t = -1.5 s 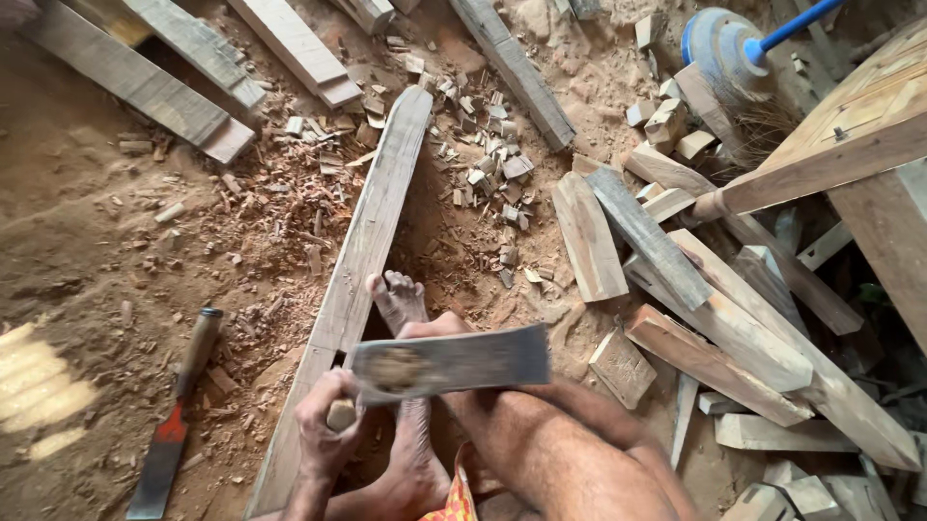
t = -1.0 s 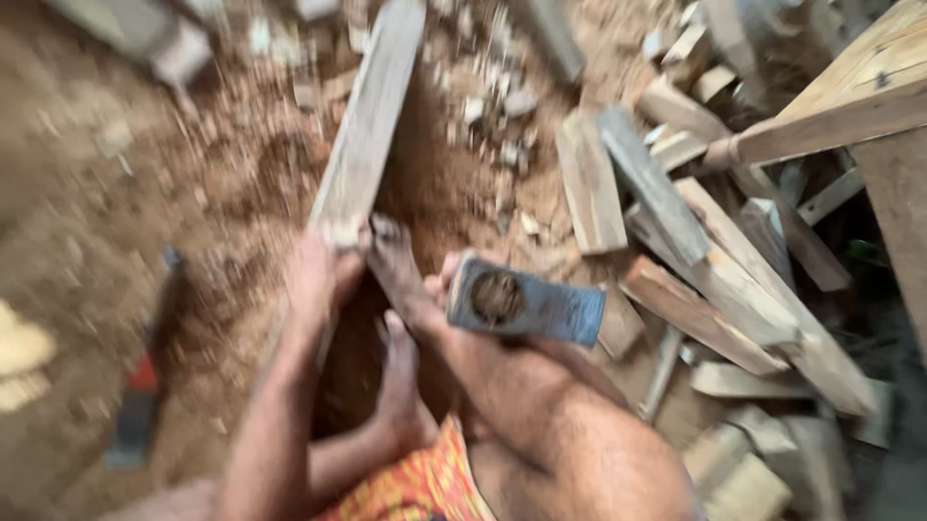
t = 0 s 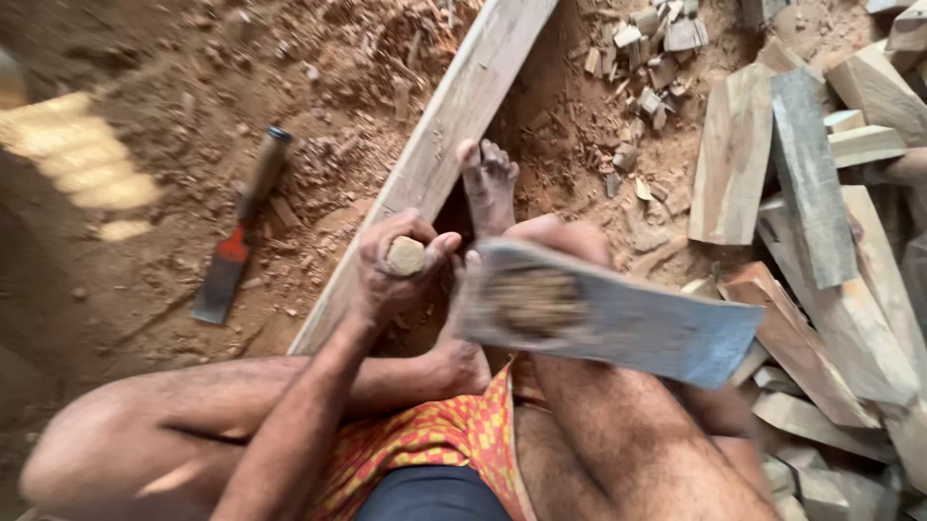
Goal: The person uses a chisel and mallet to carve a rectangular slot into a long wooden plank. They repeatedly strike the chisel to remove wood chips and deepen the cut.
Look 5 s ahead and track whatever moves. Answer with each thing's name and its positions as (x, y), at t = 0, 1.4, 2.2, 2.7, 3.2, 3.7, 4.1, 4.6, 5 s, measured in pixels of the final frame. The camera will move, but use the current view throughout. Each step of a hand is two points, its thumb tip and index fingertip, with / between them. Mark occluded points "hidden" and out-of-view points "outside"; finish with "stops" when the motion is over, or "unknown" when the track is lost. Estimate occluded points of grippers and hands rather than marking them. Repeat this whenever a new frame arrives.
steel adze with dark handle: (594, 311) (549, 198) (644, 204) (669, 213) (695, 243) (697, 283) (636, 304) (504, 259) (511, 253)
narrow chisel with light wooden handle: (404, 258) (438, 220) (428, 227) (439, 225) (422, 241) (445, 154) (394, 232) (389, 236) (402, 281)
left hand: (452, 249)/(432, 252) (467, 213)/(456, 213) (455, 200)/(447, 220) (464, 203)/(454, 213) (438, 203)/(442, 220) (482, 160)/(462, 162) (449, 243)/(420, 234) (432, 235)/(423, 225) (436, 260)/(425, 256)
right hand: (501, 274)/(511, 251) (476, 178)/(467, 142) (476, 157)/(465, 116) (467, 159)/(471, 128) (480, 158)/(473, 139) (458, 169)/(456, 156) (461, 172)/(472, 170) (458, 207)/(467, 162) (494, 233)/(487, 210)

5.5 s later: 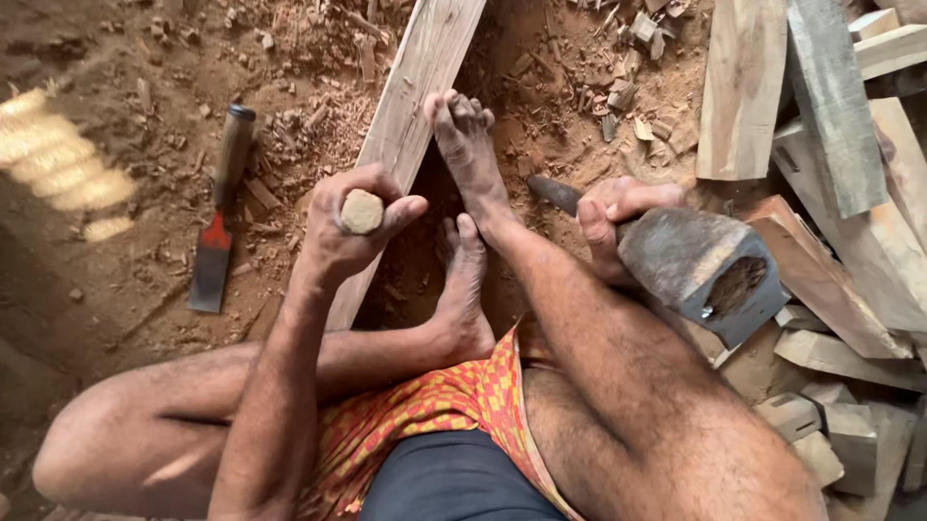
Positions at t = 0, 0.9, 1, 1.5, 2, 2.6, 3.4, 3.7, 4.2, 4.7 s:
steel adze with dark handle: (688, 260) (478, 225) (501, 223) (556, 153) (550, 193) (492, 165) (710, 197) (701, 195) (478, 206) (455, 155)
narrow chisel with light wooden handle: (361, 213) (380, 207) (383, 203) (404, 183) (419, 166) (399, 173) (416, 139) (404, 153) (382, 206) (387, 207)
left hand: (429, 205)/(401, 207) (432, 199)/(422, 189) (437, 185)/(429, 180) (441, 177)/(431, 168) (446, 165)/(436, 159) (441, 184)/(432, 176) (443, 126)/(434, 130) (458, 149)/(429, 158) (429, 196)/(421, 189) (427, 192)/(412, 170)
right hand: (462, 116)/(435, 102) (460, 223)/(460, 189) (459, 212)/(456, 176) (431, 90)/(440, 47) (463, 154)/(470, 112) (465, 150)/(473, 116) (431, 124)/(424, 96) (439, 99)/(444, 112) (449, 207)/(455, 150) (444, 186)/(451, 132)

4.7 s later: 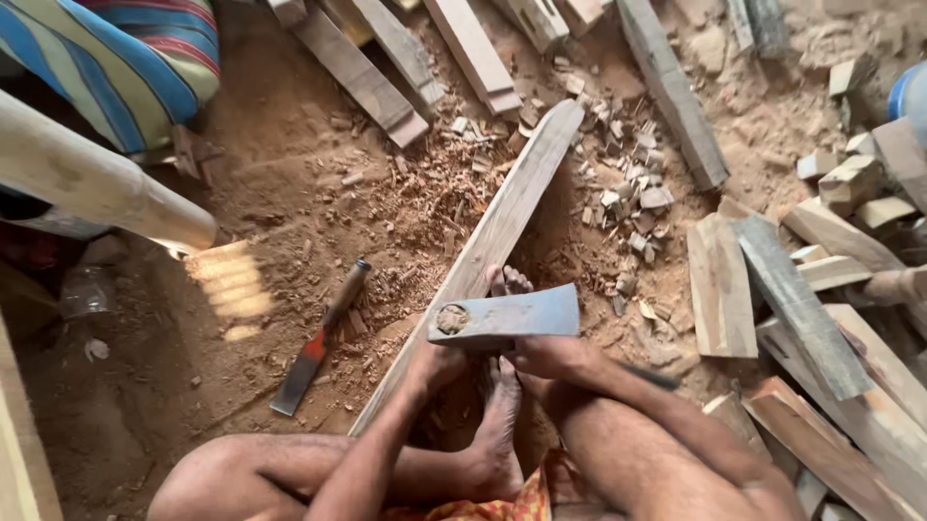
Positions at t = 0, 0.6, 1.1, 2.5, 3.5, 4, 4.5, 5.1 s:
steel adze with dark handle: (507, 318) (650, 368) (650, 367) (686, 406) (704, 395) (752, 381) (757, 388) (766, 396)
narrow chisel with light wooden handle: (453, 349) (461, 349) (455, 349) (483, 273) (398, 303) (377, 337) stops
wide chisel with red-orange blade neck: (319, 339) (319, 339) (319, 339) (319, 339) (319, 339) (348, 280) (441, 322) (491, 344)
left hand: (480, 348)/(471, 330) (490, 338)/(471, 352) (471, 335)/(460, 350) (500, 278)/(487, 275) (413, 321)/(373, 279) (350, 291)/(334, 280) (498, 321)/(473, 312) (527, 344)/(505, 336)
right hand: (499, 337)/(504, 304) (545, 314)/(529, 309) (497, 277)/(481, 282) (503, 285)/(488, 278) (493, 280)/(500, 299) (510, 284)/(501, 297) (502, 294)/(485, 292) (499, 297)/(493, 263)

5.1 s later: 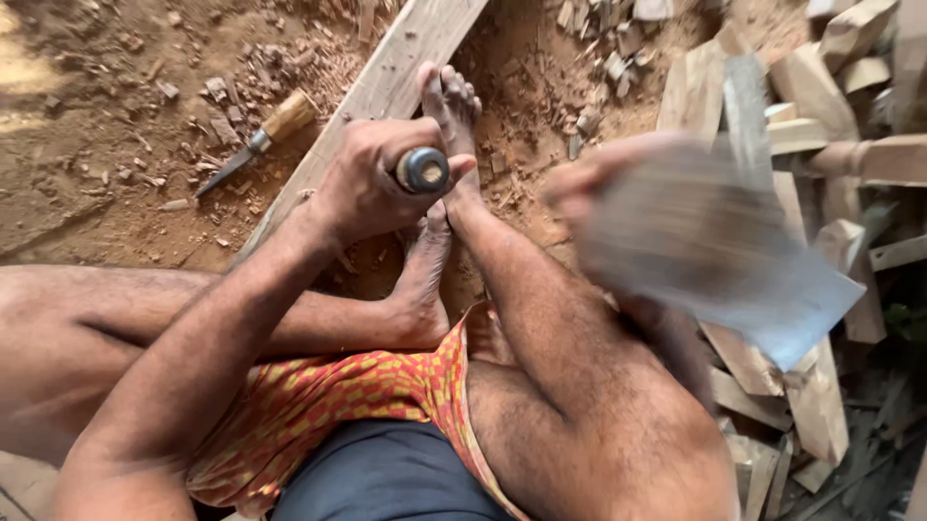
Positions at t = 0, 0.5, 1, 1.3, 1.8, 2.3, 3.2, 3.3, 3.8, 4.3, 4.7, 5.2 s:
steel adze with dark handle: (702, 253) (864, 223) (637, 180) (743, 206) (659, 216) (783, 233) (691, 214) (687, 223) (668, 284) (601, 207) (535, 185) (574, 203)
wide chisel with red-orange blade neck: (417, 171) (435, 153) (451, 54) (435, 149) (477, 110) (477, 151) (459, 148) (424, 185) (457, 134) (431, 157) (427, 177) (450, 164)
left hand: (466, 175)/(436, 161) (474, 162)/(466, 148) (489, 75)/(467, 103) (474, 157)/(446, 162) (510, 117)/(483, 122) (506, 175)/(496, 155) (521, 147)/(483, 152) (484, 185)/(449, 186) (501, 158)/(444, 164) (467, 178)/(452, 171) (464, 188)/(462, 171) (470, 149)/(490, 126)
right hand: (429, 111)/(427, 56) (408, 136)/(421, 84) (411, 125)/(423, 83) (397, 131)/(406, 93) (410, 144)/(418, 114) (416, 172)/(420, 149) (579, 198)/(622, 184) (570, 197)/(610, 183) (427, 141)/(431, 126) (422, 111)/(427, 96) (419, 118)/(424, 102) (423, 94)/(429, 79)

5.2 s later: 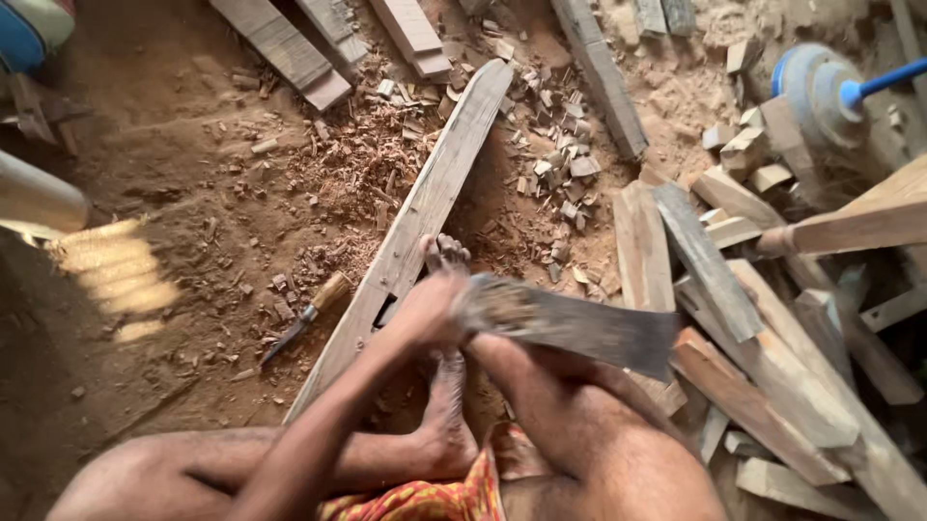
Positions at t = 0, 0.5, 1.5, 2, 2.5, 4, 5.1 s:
steel adze with dark handle: (565, 324) (663, 322) (688, 327) (707, 301) (769, 276) (640, 297) (554, 293)
wide chisel with red-orange blade neck: (455, 311) (456, 323) (417, 304) (450, 321) (438, 294) (437, 365) (415, 337)
left hand: (469, 297)/(482, 278) (483, 343)/(474, 335) (455, 312)/(436, 304) (471, 331)/(451, 323) (474, 292)/(449, 298) (496, 393)/(477, 386) (448, 332)/(428, 336)
right hand: (428, 263)/(431, 252) (432, 277)/(435, 267) (461, 301)/(467, 289) (441, 296)/(445, 287) (425, 279)/(429, 270) (573, 279)/(599, 277) (403, 266)/(413, 256)

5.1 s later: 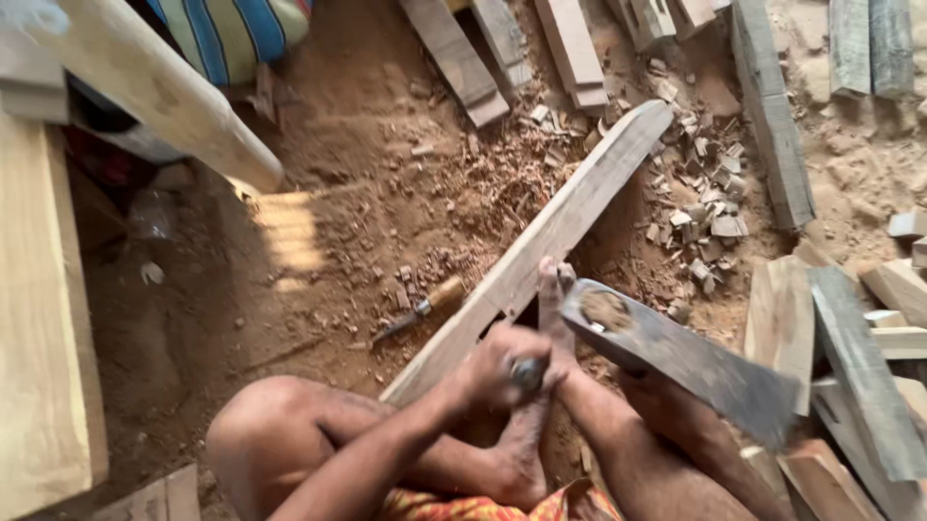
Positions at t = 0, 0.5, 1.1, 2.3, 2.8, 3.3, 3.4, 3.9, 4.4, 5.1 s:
steel adze with dark handle: (674, 359) (735, 392) (697, 366) (651, 367) (566, 326) (657, 362) (687, 384) (782, 365) (802, 417) (822, 507)
narrow chisel with light wooden handle: (422, 308) (422, 308) (422, 308) (422, 308) (422, 308) (422, 308) (422, 308) (422, 308) (422, 308) (478, 293)
wide chisel with red-orange blade neck: (521, 365) (533, 389) (546, 303) (565, 364) (534, 342) (551, 304) (545, 383) (472, 277) (355, 322) (411, 282)
left hand: (555, 370)/(534, 367) (576, 433)/(579, 415) (581, 323)/(559, 316) (591, 364)/(588, 354) (556, 334)/(561, 326) (576, 315)/(556, 313) (565, 373)/(564, 390) (463, 323)/(467, 271) (440, 284)/(426, 266) (510, 309)/(500, 290)
right hand: (518, 287)/(532, 281) (630, 347)/(658, 344) (628, 352)/(641, 341) (587, 368)/(588, 351) (560, 349)/(559, 332) (556, 325)/(557, 306) (549, 303)/(550, 283) (585, 278)/(574, 260) (551, 288)/(553, 283) (522, 297)/(545, 299)

